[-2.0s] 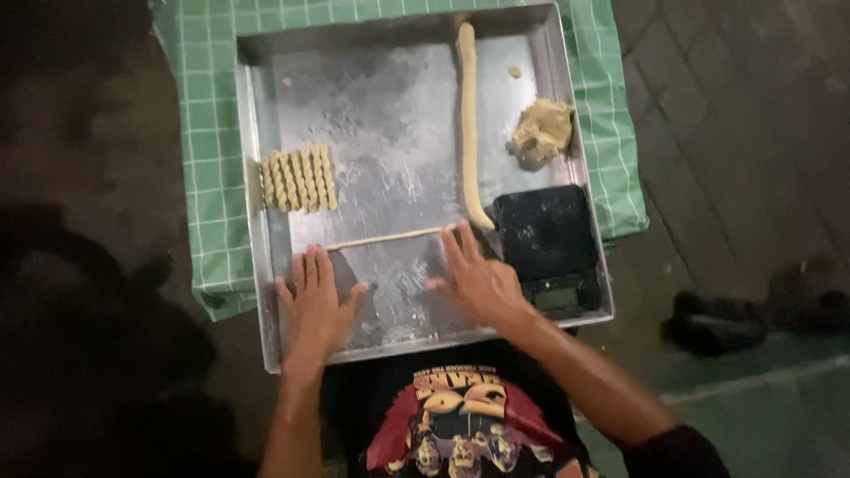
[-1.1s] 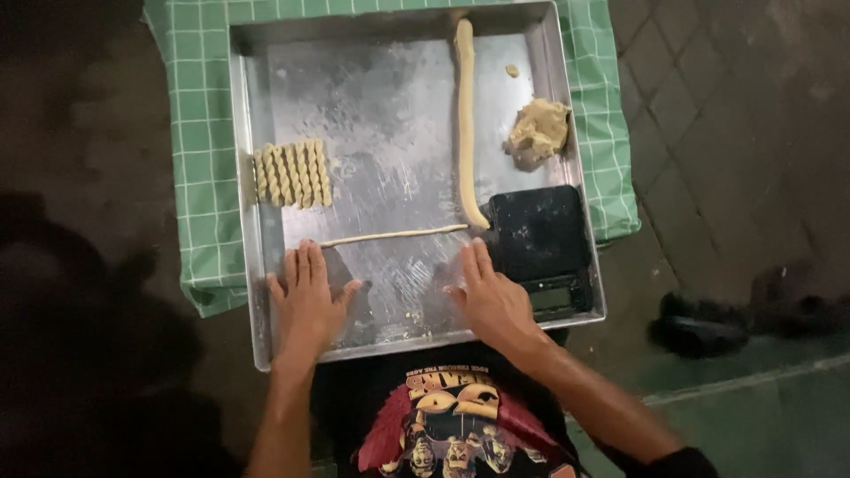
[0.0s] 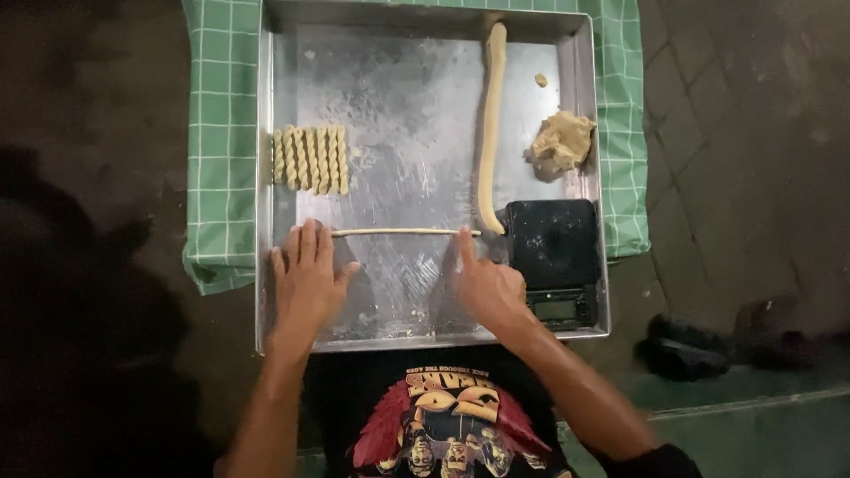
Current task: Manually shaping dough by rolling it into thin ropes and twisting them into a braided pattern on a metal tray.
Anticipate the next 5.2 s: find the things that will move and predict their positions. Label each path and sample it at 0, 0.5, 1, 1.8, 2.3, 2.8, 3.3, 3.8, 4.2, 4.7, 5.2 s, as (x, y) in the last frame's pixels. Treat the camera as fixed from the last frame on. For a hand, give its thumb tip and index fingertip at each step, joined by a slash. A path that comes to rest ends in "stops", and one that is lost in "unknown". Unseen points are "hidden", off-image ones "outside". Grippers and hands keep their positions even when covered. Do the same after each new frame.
left hand: (354, 262)/(327, 227) (353, 261)/(326, 226) (355, 262)/(326, 228) (355, 261)/(326, 227) (356, 260)/(326, 227) (355, 260)/(327, 226) (356, 261)/(326, 227) (356, 259)/(327, 225) (358, 260)/(332, 224) (358, 258)/(335, 224) (400, 276)/(374, 228)
right hand: (465, 278)/(464, 232) (460, 284)/(457, 240) (451, 275)/(456, 231) (467, 285)/(465, 233) (448, 270)/(454, 230) (447, 274)/(452, 231) (445, 273)/(446, 227) (446, 272)/(440, 227) (464, 265)/(454, 223) (459, 242)/(469, 232) (402, 270)/(423, 219)

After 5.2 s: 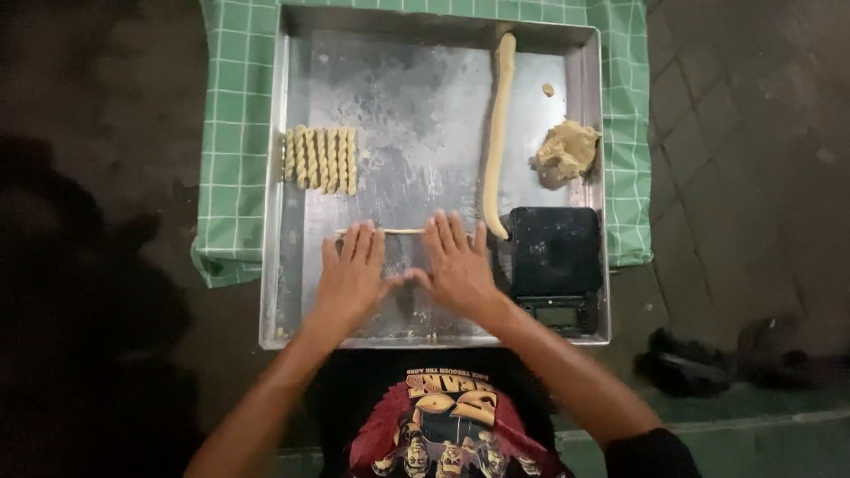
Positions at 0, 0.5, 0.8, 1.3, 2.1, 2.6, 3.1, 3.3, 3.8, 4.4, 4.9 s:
left hand: (404, 279)/(381, 232) (379, 285)/(356, 242) (408, 308)/(399, 256) (408, 271)/(393, 222) (348, 238)/(344, 221) (407, 270)/(405, 265) (409, 267)/(411, 268) (404, 257)/(406, 258) (406, 219)/(408, 210) (414, 217)/(416, 207) (417, 251)/(418, 241)
right hand: (406, 274)/(429, 224) (443, 284)/(453, 249) (411, 299)/(419, 256) (406, 273)/(417, 218) (464, 239)/(465, 231) (429, 270)/(430, 261) (428, 269)/(427, 260) (428, 268)/(427, 261) (426, 227)/(428, 222) (429, 222)/(428, 217) (437, 282)/(427, 254)

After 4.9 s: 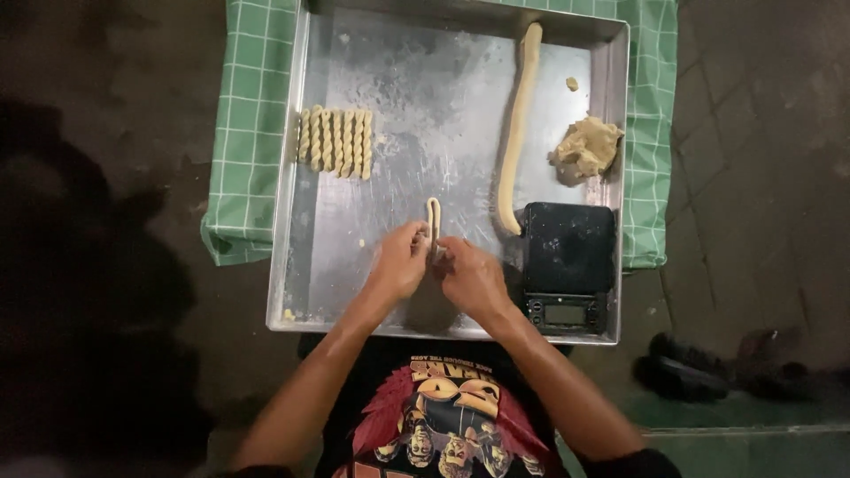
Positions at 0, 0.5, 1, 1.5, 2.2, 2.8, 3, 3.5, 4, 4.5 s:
left hand: (429, 240)/(430, 230) (425, 241)/(428, 232) (445, 239)/(446, 231) (430, 223)/(429, 203) (417, 226)/(415, 210) (406, 233)/(405, 219) (413, 241)/(409, 230) (429, 258)/(425, 242) (443, 242)/(442, 254) (412, 227)/(413, 232)
right hand: (447, 272)/(439, 243) (449, 270)/(436, 253) (447, 257)/(445, 237) (452, 214)/(448, 206) (435, 220)/(439, 213) (435, 216)/(440, 212) (434, 234)/(444, 229) (444, 264)/(448, 261) (443, 261)/(437, 255) (432, 255)/(434, 247)

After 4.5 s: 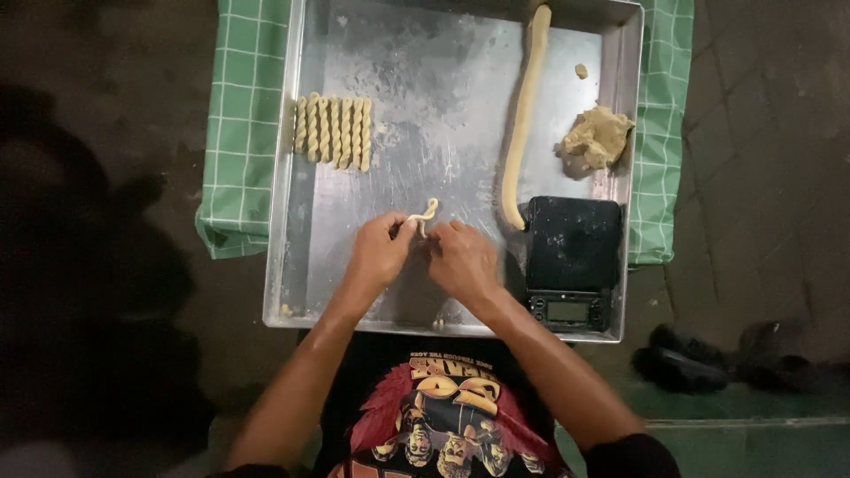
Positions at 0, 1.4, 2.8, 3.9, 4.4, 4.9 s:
thin dough rope: (425, 220) (422, 235) (429, 241) (430, 247) stops
left hand: (413, 221)/(414, 227) (425, 246)/(426, 253) (433, 258)/(432, 264) (435, 274)/(433, 271) stops
right hand: (434, 250)/(436, 242) (434, 255)/(424, 246) (445, 262)/(434, 258) (448, 263)/(445, 260) (441, 284)/(437, 262) (446, 281)/(445, 260)

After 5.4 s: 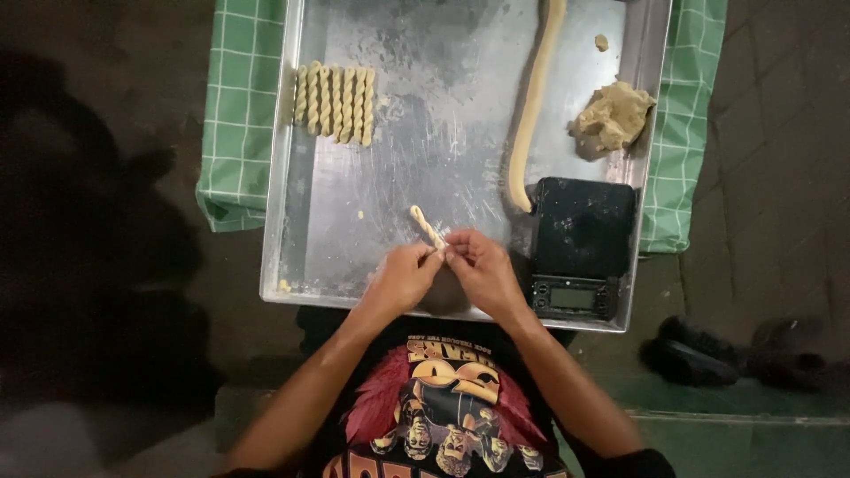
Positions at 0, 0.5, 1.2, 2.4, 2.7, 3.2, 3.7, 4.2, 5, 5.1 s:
left hand: (443, 253)/(440, 262) (437, 252)/(439, 256) (447, 250)/(448, 262) (439, 240)/(440, 230) (431, 240)/(434, 220) (425, 240)/(429, 223) (422, 234)/(427, 225) (417, 232)/(421, 224) (402, 224)/(406, 219) (404, 225)/(409, 220)
right hand: (449, 257)/(445, 240) (451, 261)/(446, 241) (458, 258)/(450, 241) (464, 250)/(465, 249) (463, 250)/(460, 247) (456, 252)/(457, 246) (463, 244)/(462, 243) (465, 244)/(464, 240) stops

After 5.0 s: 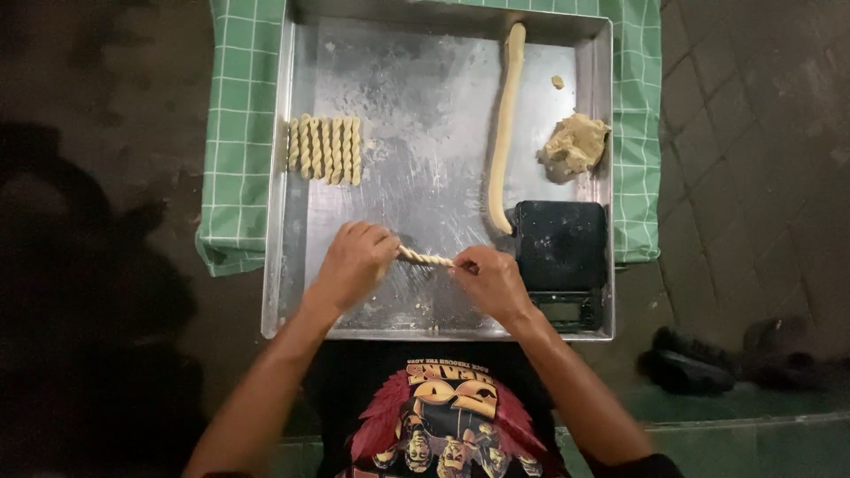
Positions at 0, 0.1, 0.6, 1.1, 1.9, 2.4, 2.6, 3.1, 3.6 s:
thin dough rope: (424, 259) (425, 259) (429, 248) (428, 242) (430, 243) (431, 241) (430, 243) (429, 242) (426, 248)
left hand: (393, 254)/(396, 249) (394, 255)/(399, 250) (399, 248)/(398, 245) (403, 238)/(399, 237) (399, 238)/(396, 237) (401, 236)/(396, 236) (403, 240)/(398, 236) (400, 239)/(399, 232) (445, 268)/(452, 275)
right hand: (458, 271)/(454, 266) (457, 270)/(454, 265) (465, 257)/(459, 249) (465, 250)/(456, 245) (459, 255)/(461, 257) (467, 249)/(461, 249) (466, 248)/(459, 250) (460, 256)/(459, 251) (447, 280)/(443, 280)

